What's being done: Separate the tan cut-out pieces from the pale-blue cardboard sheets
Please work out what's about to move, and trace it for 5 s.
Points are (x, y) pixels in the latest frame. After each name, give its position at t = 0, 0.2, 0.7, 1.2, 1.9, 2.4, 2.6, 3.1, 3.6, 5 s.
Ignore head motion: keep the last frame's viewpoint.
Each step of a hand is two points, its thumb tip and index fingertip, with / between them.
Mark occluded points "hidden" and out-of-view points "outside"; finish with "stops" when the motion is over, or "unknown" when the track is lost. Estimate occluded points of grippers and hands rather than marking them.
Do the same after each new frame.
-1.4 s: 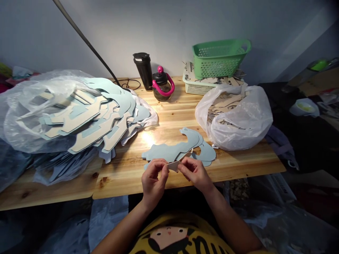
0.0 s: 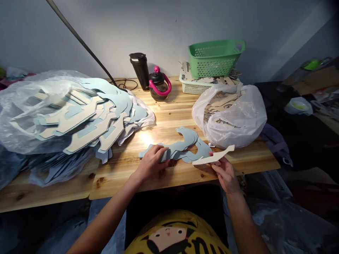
tan cut-out strip: (213, 157) (220, 160) (223, 181) (189, 165) (169, 173) (166, 174) (166, 175) (166, 174) (168, 174) (175, 169)
pale-blue curved sheet: (174, 150) (174, 155) (170, 170) (173, 172) (164, 169) (162, 170) (162, 170) (163, 169) (165, 169) (178, 173)
left hand: (167, 159)/(168, 149) (169, 165)/(171, 156) (182, 173)/(184, 160) (167, 164)/(167, 164) (150, 183)/(147, 170) (150, 183)/(147, 170) (150, 183)/(147, 172) (150, 183)/(151, 179) (157, 180)/(160, 175) (169, 176)/(172, 172)
right hand: (211, 165)/(211, 155) (224, 161)/(223, 158) (228, 165)/(216, 160) (201, 171)/(200, 157) (175, 167)/(178, 165) (174, 169)/(177, 167) (174, 169)/(177, 167) (173, 169)/(175, 167) (173, 168)/(175, 167) (200, 156)/(201, 157)

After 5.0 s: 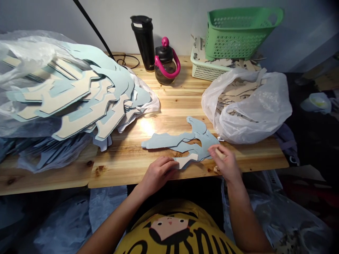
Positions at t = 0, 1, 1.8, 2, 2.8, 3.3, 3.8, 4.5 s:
tan cut-out strip: (182, 162) (182, 162) (159, 166) (160, 166) (159, 166) (159, 166) (162, 165) (188, 158)
pale-blue curved sheet: (184, 166) (185, 166) (179, 165) (179, 165) (179, 165) (188, 161) (193, 159) (191, 159)
left hand: (174, 169)/(178, 165) (176, 170)/(179, 166) (187, 162)/(188, 163) (187, 164)/(187, 166) (187, 162)/(187, 161) (184, 161)/(182, 165) (188, 163)/(191, 159) (187, 163)/(189, 154)
right hand: (211, 150)/(211, 151) (197, 157)/(200, 161) (192, 160)/(191, 160) (192, 162)/(189, 161) (192, 161)/(190, 161) (208, 154)/(207, 156) (204, 154)/(207, 156) (199, 157)/(205, 161)

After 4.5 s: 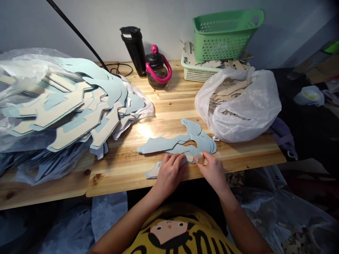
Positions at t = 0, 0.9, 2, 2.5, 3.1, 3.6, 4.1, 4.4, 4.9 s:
tan cut-out strip: (183, 161) (53, 99) (55, 123) stops
pale-blue curved sheet: (186, 161) (81, 72) (56, 116) stops
tan cut-out strip: hidden hidden (240, 98) (176, 124) (188, 140) (186, 144) (184, 153) (186, 157) (180, 167)
left hand: (184, 165)/(185, 156) (97, 112)/(86, 103) (158, 137)/(158, 123) (178, 146)/(176, 150) (179, 160)/(182, 157) (179, 169)/(182, 165) (178, 172)/(178, 170) (180, 177)/(181, 176) (168, 175)/(167, 175)
right hand: (195, 158)/(201, 162) (289, 145)/(296, 141) (254, 95)/(248, 103) (187, 147)/(184, 144) (182, 159)/(183, 163) (181, 163)/(182, 168) (182, 168)/(184, 175) (183, 171)/(184, 177) (194, 166)/(197, 172)

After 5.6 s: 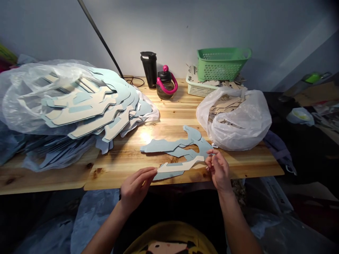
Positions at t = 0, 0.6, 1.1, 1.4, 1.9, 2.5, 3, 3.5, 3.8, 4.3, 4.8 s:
tan cut-out strip: (180, 167) (174, 168) (173, 169) (172, 170) (171, 170) (174, 170) (177, 170) (182, 167) stops
pale-blue curved sheet: (174, 174) (171, 173) (170, 167) (169, 167) (169, 167) (171, 166) (173, 166) (177, 168) (178, 170) (181, 169) (182, 170)
left hand: (152, 176)/(157, 173) (153, 182)/(156, 178) (153, 181)/(149, 166) (153, 182)/(150, 167) (154, 181)/(154, 173) (153, 181)/(161, 174) (166, 179)/(170, 172) (176, 176)/(176, 169) (178, 175)/(178, 170) stops
right hand: (210, 156)/(207, 154) (191, 158)/(193, 159) (189, 159)/(195, 161) (188, 160)/(194, 161) (187, 161)/(194, 163) (187, 161)/(193, 164) (187, 161)/(193, 164) (192, 166)/(193, 159) (198, 159)/(206, 162) (220, 158)/(226, 155) (194, 160)/(197, 162)

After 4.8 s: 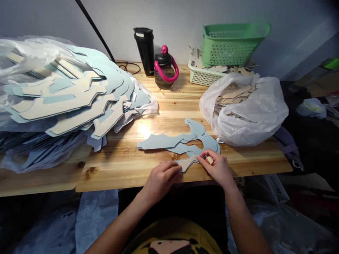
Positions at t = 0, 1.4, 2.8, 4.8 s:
tan cut-out strip: (185, 164) (33, 79) (42, 97) (42, 97)
pale-blue curved sheet: (184, 168) (51, 66) (44, 87) (44, 87)
tan cut-out strip: hidden (245, 93) (206, 136) hidden
stack of pale-blue sheets: (165, 142) (165, 142) (173, 144) (183, 163)
left hand: (179, 173)/(183, 170) (78, 103)/(73, 88) (173, 149)/(172, 133) (177, 173)/(184, 164)
right hand: (197, 157)/(201, 159) (228, 101)/(228, 101) (199, 159)/(199, 165) unknown

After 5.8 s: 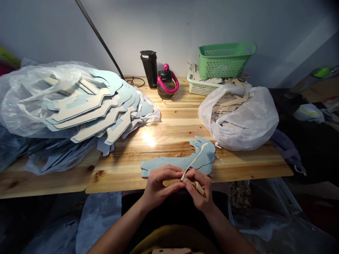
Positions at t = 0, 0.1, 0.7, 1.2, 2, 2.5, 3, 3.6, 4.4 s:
tan cut-out strip: (194, 159) (193, 160) (192, 161) (178, 157) (183, 165) (176, 170) (189, 158) (174, 171) (174, 171)
stack of pale-blue sheets: (175, 164) (175, 164) (175, 164) (175, 164) (175, 164) (175, 164) (169, 167) (160, 162) (159, 161)
left hand: (183, 186)/(184, 178) (182, 185)/(185, 179) (181, 184)/(184, 180) (160, 166)/(161, 169) (159, 172)/(160, 173) (147, 178)/(151, 176) (155, 179)/(153, 170) (152, 178)/(151, 170) (152, 178)/(151, 169)
right hand: (185, 182)/(185, 186) (184, 181)/(185, 186) (186, 180)/(187, 186) (213, 168)/(214, 176) (211, 159)/(217, 165) (195, 166)/(197, 168) (210, 158)/(211, 166) (193, 163)/(195, 168) (195, 162)/(198, 168)

